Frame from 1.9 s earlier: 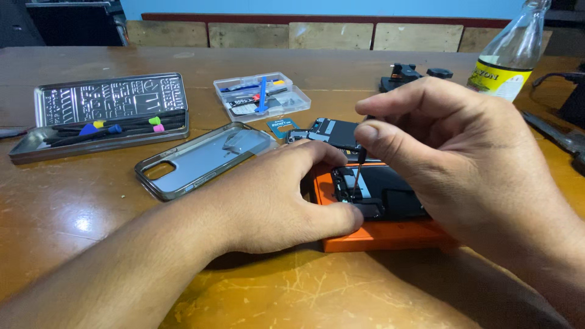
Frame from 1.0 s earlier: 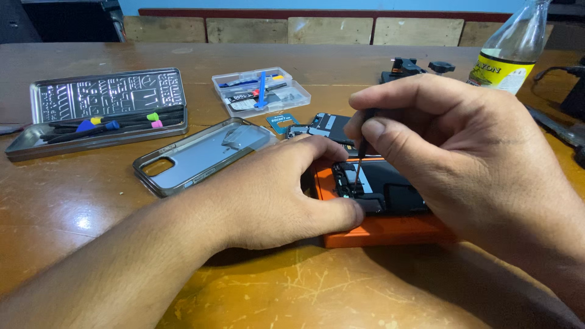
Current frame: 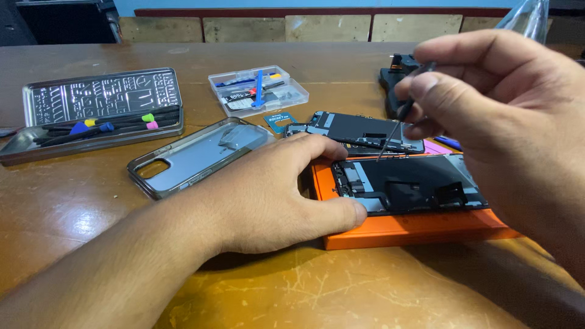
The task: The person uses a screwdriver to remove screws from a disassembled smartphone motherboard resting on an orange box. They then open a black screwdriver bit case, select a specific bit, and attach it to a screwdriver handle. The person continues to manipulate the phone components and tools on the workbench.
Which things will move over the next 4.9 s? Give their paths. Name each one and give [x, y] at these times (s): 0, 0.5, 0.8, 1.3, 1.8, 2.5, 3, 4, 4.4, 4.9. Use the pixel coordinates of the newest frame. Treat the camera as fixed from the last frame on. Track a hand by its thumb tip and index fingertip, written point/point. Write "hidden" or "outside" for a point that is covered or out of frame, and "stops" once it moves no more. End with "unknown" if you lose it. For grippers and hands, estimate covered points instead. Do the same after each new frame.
small black screwdriver: [404, 111] [384, 129] [391, 109] [303, 151] [179, 199] [204, 217] [225, 210] [206, 211] [209, 210] [218, 206]
metal tool tin: [97, 116] [97, 116] [97, 116] [97, 116] [97, 116] [109, 119] [105, 120] [106, 116] [107, 117] [119, 118]
left hand: [362, 215]/[339, 157] [364, 201]/[349, 159] [351, 167]/[343, 161] [279, 150]/[285, 143] [107, 175]/[74, 145] [75, 166]/[83, 157] [93, 167]/[87, 152] [85, 154]/[88, 151] [92, 152]/[105, 142] [135, 124]/[141, 120]
right hand: [423, 77]/[422, 56] [402, 92]/[400, 73] [419, 79]/[426, 65] [312, 160]/[309, 141] [180, 214]/[184, 186] [184, 234]/[198, 227] [206, 226]/[215, 197] [223, 212]/[219, 214] [223, 211]/[216, 217] [221, 217]/[212, 217]

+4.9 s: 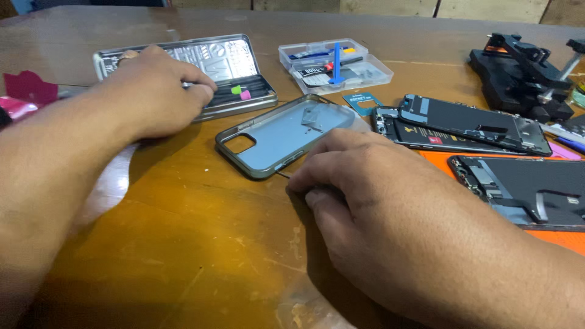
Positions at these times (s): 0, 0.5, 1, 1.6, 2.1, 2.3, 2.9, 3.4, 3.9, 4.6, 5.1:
small black screwdriver: [311, 186] [319, 182] stops
left hand: [206, 94]/[209, 90] [193, 98]/[189, 88] [180, 95]/[190, 89] [178, 95]/[186, 92] [198, 90]/[197, 87] [195, 93]/[193, 90] [197, 90]/[196, 89] [200, 90]/[195, 87] [191, 93]/[191, 90] [160, 63]/[154, 75] [160, 79]/[160, 92]
right hand: [319, 199]/[300, 197] [312, 194]/[298, 193] [311, 197]/[299, 191] [312, 196]/[300, 191] [308, 199]/[300, 190] [309, 200]/[300, 190] [311, 198]/[299, 192] [307, 200]/[299, 191] stops

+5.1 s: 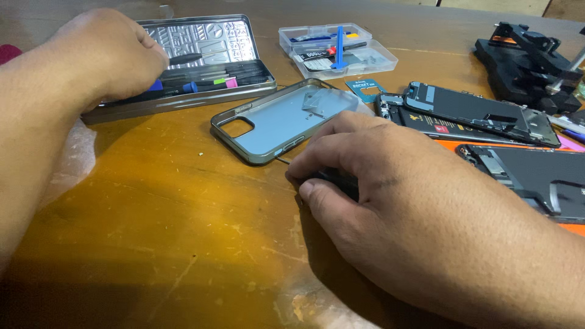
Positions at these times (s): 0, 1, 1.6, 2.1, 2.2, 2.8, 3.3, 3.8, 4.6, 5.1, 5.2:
black leather bit case: hidden hidden hidden hidden hidden [249, 113] [291, 193] [288, 208] [269, 255] [247, 221] [250, 217]
left hand: [152, 61]/[152, 75] [174, 63]/[172, 63] [211, 84]/[208, 80] [214, 116]/[211, 115] [219, 122]/[218, 118] [232, 35]/[257, 45] [269, 177]/[265, 144] [284, 203]/[247, 185] [283, 196]/[273, 146] [263, 136]/[247, 96] [261, 142]/[258, 108]
right hand: [309, 195]/[300, 181] [307, 197]/[302, 181] [278, 198]/[280, 164] [39, 310]/[82, 219] outside/[39, 223] [335, 134]/[340, 156] [349, 212]/[349, 152] [322, 235]/[311, 178] outside outside outside

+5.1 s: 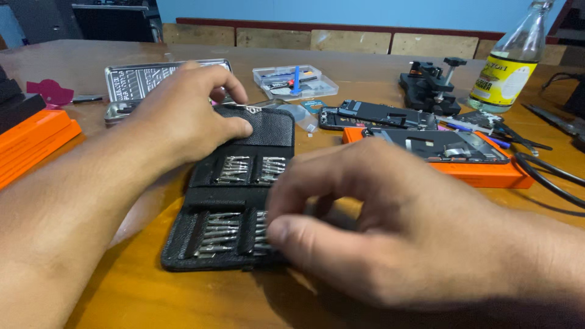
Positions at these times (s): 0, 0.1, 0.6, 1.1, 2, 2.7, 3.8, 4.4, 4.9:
black leather bit case: [239, 190] [241, 188] [244, 191] [249, 189] [219, 200] stops
small silver screwdriver bit: [273, 163] [273, 163] [273, 163] [273, 163] [262, 151] [256, 156] [246, 163] [226, 166] [229, 159]
left hand: [249, 130]/[239, 105] [248, 134]/[246, 112] [253, 147]/[254, 141] [255, 141]/[260, 132] [256, 152]/[262, 150] [254, 162]/[256, 153] [236, 166]/[246, 160] [233, 170]/[236, 159] [223, 157]/[225, 160]
right hand: [279, 236]/[287, 245] [287, 210]/[296, 224] [304, 193]/[306, 179] [293, 161]/[299, 159] [276, 144]/[289, 146] [266, 151]/[277, 154] [261, 159]/[276, 165] [224, 164]/[248, 165] [230, 166]/[243, 161]

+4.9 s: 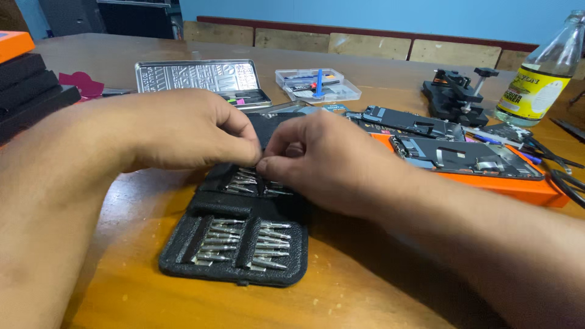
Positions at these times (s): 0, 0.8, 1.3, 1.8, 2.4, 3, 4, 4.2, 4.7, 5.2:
black leather bit case: [243, 203] [158, 193] [147, 221] stops
small silver screwdriver bit: [258, 163] [189, 143] [204, 109] [221, 121] [240, 136] [246, 139] [246, 136] [247, 137] [248, 138] [244, 116]
copper screwdriver handle: hidden hidden hidden hidden hidden hidden hidden hidden [263, 114] [264, 76]
left hand: [249, 159]/[250, 163] [171, 139]/[167, 146] [185, 106]/[181, 118] [231, 126]/[216, 135] [236, 123]/[228, 133] [235, 131]/[234, 138] [236, 130]/[236, 139] [235, 132]/[236, 140] [238, 131]/[238, 139] [238, 109]/[241, 116]
right hand: [258, 169]/[269, 165] [165, 250]/[199, 181] [246, 144]/[245, 139] [271, 109]/[264, 105] [272, 107]/[266, 111] [272, 108]/[264, 110] [257, 110]/[261, 104] [261, 110]/[262, 105] [259, 112]/[255, 107] [275, 83]/[280, 75]

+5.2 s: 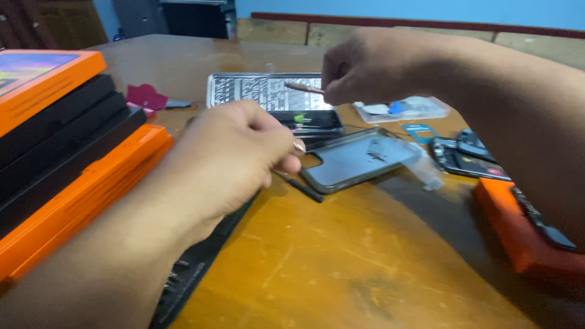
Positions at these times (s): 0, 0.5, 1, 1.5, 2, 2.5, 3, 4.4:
small silver screwdriver bit: [299, 145] [414, 91] [485, 90] [489, 113] [483, 116] [484, 109] [482, 110] hidden
copper screwdriver handle: [318, 90] [462, 113] [546, 109] [554, 130] [545, 134] [546, 126] [540, 127] [513, 125]
left hand: [293, 137]/[295, 144] [409, 83]/[403, 93] [485, 74]/[494, 96] [480, 107]/[492, 116] [470, 105]/[479, 118] [472, 97]/[482, 110] [474, 97]/[483, 114] [439, 108]/[449, 115]
right hand: [331, 99]/[336, 88] [481, 108]/[460, 133] [573, 127]/[531, 114] outside/[549, 134] [577, 134]/[553, 132] [574, 134]/[553, 127] [572, 128]/[548, 126] [539, 106]/[525, 99]

